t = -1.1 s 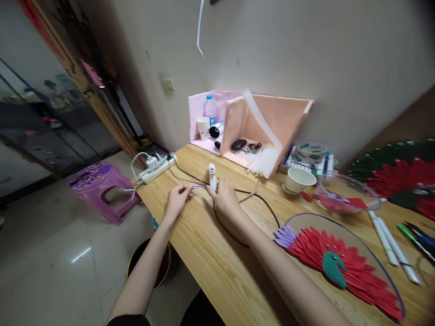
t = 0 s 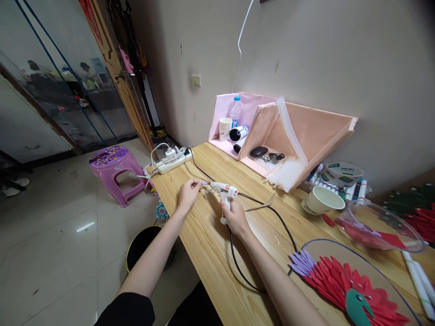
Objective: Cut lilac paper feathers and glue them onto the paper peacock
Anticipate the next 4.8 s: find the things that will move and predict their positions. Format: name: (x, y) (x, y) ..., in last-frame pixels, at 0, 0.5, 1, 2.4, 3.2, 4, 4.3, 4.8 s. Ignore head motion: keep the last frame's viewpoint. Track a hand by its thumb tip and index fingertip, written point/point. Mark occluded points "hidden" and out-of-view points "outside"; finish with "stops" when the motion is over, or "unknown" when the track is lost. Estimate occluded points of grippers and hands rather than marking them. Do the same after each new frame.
small lilac paper feather: (203, 183) (204, 183) (204, 184) (326, 234) (318, 233) (320, 249) (323, 253) (324, 255)
white hot glue gun: (225, 194) (225, 194) (225, 193) (231, 177) stops
red and lilac paper peacock: (353, 288) (353, 288) (353, 288) (328, 271) (329, 287) (336, 291) stops
left hand: (203, 181)/(202, 185) (203, 182)/(203, 184) (203, 181)/(202, 184) (329, 234)/(315, 230) (319, 230)/(311, 228) (323, 243)/(317, 244) (323, 247)/(320, 249) (323, 249)/(322, 253)
right hand: (221, 201)/(221, 206) (221, 201)/(223, 209) (221, 201)/(221, 207) (381, 289)/(367, 289) (336, 261)/(330, 260) (336, 261)/(334, 263) stops

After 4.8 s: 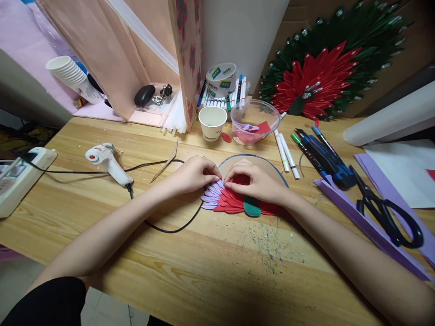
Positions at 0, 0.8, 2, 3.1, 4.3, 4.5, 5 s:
right hand: (228, 184)/(227, 186) (236, 168)/(233, 176) (242, 157)/(236, 171) (241, 158)/(235, 172) (241, 158)/(235, 173) (232, 176)/(230, 184) (236, 172)/(232, 180)

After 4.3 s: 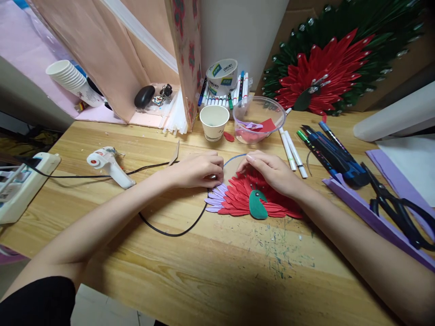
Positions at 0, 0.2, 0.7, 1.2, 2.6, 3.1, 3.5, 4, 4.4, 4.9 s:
red and lilac paper peacock: (253, 193) (253, 194) (253, 194) (254, 194) (261, 194) (299, 199) (328, 182) (347, 173) (345, 174) (352, 173)
left hand: (220, 182)/(220, 184) (221, 182)/(221, 184) (225, 186)/(225, 187) (228, 187)/(227, 187) (230, 215)/(221, 186) (265, 175)/(257, 187) (287, 143)/(267, 157) (292, 154)/(292, 148) (295, 155)/(282, 156) (293, 150)/(278, 156)
right hand: (245, 158)/(239, 174) (237, 178)/(234, 186) (241, 173)/(236, 181) (244, 170)/(237, 180) (327, 203)/(320, 189) (373, 208)/(365, 185) (405, 204)/(375, 204) (413, 198)/(385, 200) (416, 198)/(390, 197) (426, 199)/(394, 196)

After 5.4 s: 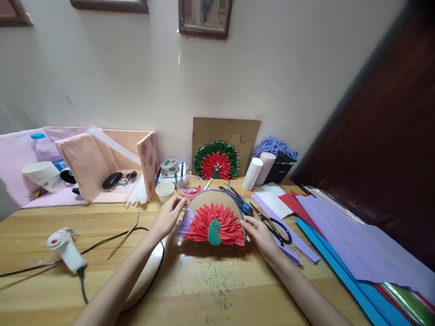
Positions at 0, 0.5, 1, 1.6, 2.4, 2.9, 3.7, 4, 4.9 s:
red and lilac paper peacock: (213, 219) (211, 222) (208, 234) (214, 210) (207, 225) (199, 228) (199, 222) stops
wide folded lilac paper strip: (289, 253) (289, 253) (289, 253) (289, 253) (289, 253) (252, 224) (253, 231) (247, 239) (249, 197)
left hand: (187, 200)/(188, 204) (177, 206)/(183, 203) (191, 209)/(181, 220) (179, 194)/(183, 214) (188, 207)/(185, 218) (182, 207)/(182, 209) (259, 210)/(256, 215) (258, 220)/(252, 225) (259, 195)/(256, 197)
right hand: (240, 221)/(241, 227) (238, 221)/(234, 219) (233, 226)/(232, 228) (239, 216)/(240, 221) (234, 222)/(234, 225) (257, 229)/(258, 226) (260, 217)/(259, 220) (264, 217)/(260, 216) (265, 213)/(260, 213)

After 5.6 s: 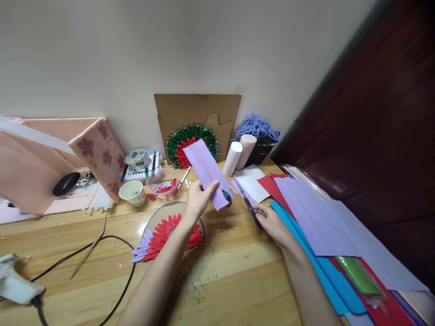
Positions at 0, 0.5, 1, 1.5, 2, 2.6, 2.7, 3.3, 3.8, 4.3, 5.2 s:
wide folded lilac paper strip: (207, 172) (199, 168) (210, 173) (210, 174) (208, 172) (214, 175) (215, 175) (217, 177) (224, 179) (220, 183) (237, 197)
black scissors: (252, 211) (234, 230) (236, 235) (238, 236) (236, 234) (232, 236) (233, 235) (232, 234) (232, 234) (230, 238) (235, 226)
left hand: (219, 181)/(217, 182) (207, 176)/(207, 180) (215, 181)/(214, 188) (216, 182)/(214, 190) (214, 180)/(212, 188) (219, 183)/(215, 191) (221, 184)/(216, 193) (216, 182)/(212, 190) (223, 187)/(215, 194) (219, 189)/(209, 197) (227, 189)/(221, 196)
right hand: (248, 215)/(250, 210) (251, 226)/(223, 233) (243, 221)/(214, 234) (247, 221)/(217, 235) (242, 226)/(224, 237) (242, 227)/(223, 240) (242, 227)/(223, 239) (231, 228)/(223, 238) (238, 228)/(223, 239) (236, 234)/(224, 245) (239, 227)/(228, 235)

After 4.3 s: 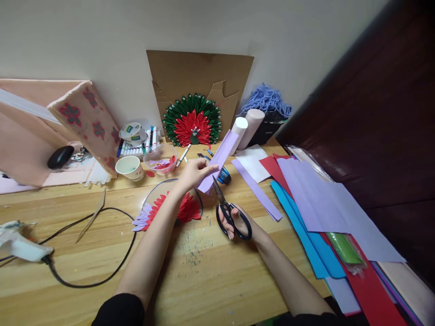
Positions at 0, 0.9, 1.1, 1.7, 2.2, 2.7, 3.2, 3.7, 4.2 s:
wide folded lilac paper strip: (220, 160) (237, 174) (235, 178) (246, 184) (229, 174) (233, 179) (232, 180) (231, 180) (236, 199)
black scissors: (229, 212) (233, 205) (233, 206) (236, 206) (235, 207) (235, 207) (235, 206) (237, 201) hidden
left hand: (219, 166)/(208, 174) (227, 165)/(220, 173) (226, 163)/(223, 170) (227, 170)/(223, 176) (223, 167)/(220, 173) (227, 172)/(225, 179) (225, 171)/(222, 178) (227, 171)/(224, 178) (228, 169)/(225, 174)
right hand: (233, 210)/(220, 219) (237, 203)/(225, 210) (237, 205)/(224, 211) (246, 204)/(226, 210) (235, 205)/(225, 211) (244, 205)/(225, 210) (239, 206)/(225, 209) (234, 198)/(229, 205) unknown

